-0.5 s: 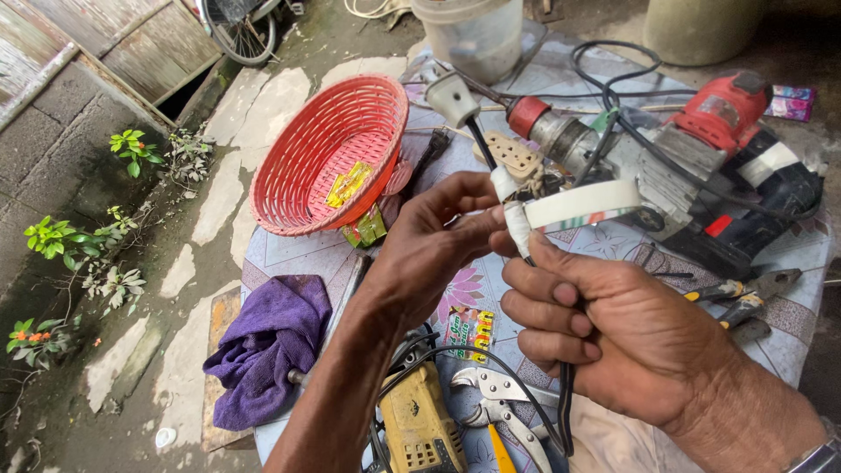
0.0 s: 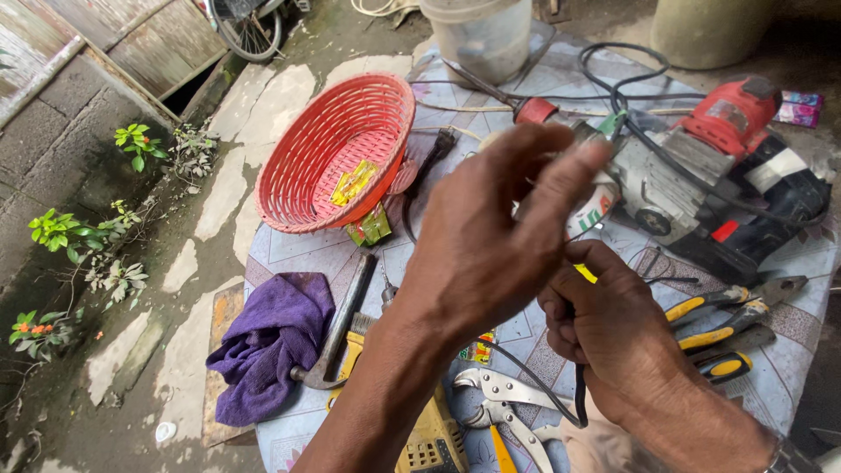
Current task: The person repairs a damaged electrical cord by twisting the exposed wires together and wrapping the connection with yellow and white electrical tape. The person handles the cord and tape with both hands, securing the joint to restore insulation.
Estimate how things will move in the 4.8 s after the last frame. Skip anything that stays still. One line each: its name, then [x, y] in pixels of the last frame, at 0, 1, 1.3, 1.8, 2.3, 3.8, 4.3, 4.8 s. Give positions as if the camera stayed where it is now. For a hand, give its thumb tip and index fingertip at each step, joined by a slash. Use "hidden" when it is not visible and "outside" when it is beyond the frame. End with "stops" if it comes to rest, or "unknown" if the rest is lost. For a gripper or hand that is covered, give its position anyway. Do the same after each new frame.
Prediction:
black power cord with white plug: [568, 282] [561, 229] [561, 226] [540, 230] [555, 255] [520, 259] [513, 253] [515, 261]
roll of white tape: [590, 205] hidden hidden [598, 219] [588, 196] hidden hidden [543, 253]
left hand: [576, 171]/[558, 151] [555, 214]/[539, 229] [539, 227]/[521, 241] [536, 222]/[556, 229] [484, 185]/[476, 202] [508, 259]/[492, 271] [502, 250]/[502, 267] [499, 262]/[512, 270]
right hand: [551, 265]/[549, 269] [575, 239]/[582, 263] [580, 248]/[578, 261] [564, 248]/[578, 277] [571, 269]/[579, 258] [539, 264]/[528, 293] [539, 251]/[528, 286] [537, 270]/[529, 287]

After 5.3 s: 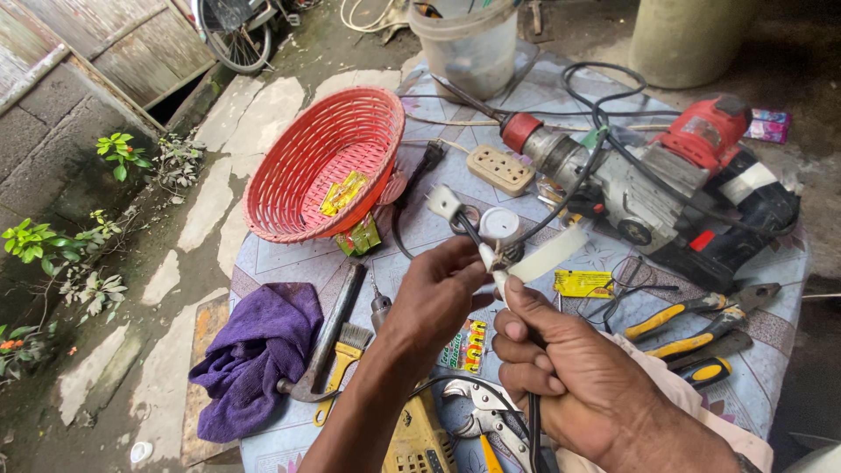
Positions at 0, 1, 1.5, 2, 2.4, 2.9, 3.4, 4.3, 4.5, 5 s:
black power cord with white plug: [499, 276] [521, 317] [509, 279] [526, 233] [522, 229] [522, 227] [520, 223] [517, 256] [536, 248] [523, 268]
roll of white tape: [548, 254] [489, 280] hidden hidden hidden hidden [546, 155] [510, 167] [533, 165] [549, 186]
left hand: [485, 263]/[500, 247] [506, 263]/[482, 271] [504, 265]/[471, 317] [524, 225]/[503, 253] [510, 220]/[489, 247] [499, 226]/[499, 218] [497, 218]/[492, 193] [499, 239]/[501, 203] [496, 227]/[505, 211] [558, 139]/[551, 158]
right hand: [518, 285]/[516, 307] [512, 312]/[510, 320] [522, 291]/[502, 297] [545, 246]/[523, 239] [542, 243]/[530, 250] [540, 268]/[528, 262] [542, 215]/[548, 268] [534, 263]/[529, 281] [544, 259]/[538, 286] [544, 287]/[533, 262]

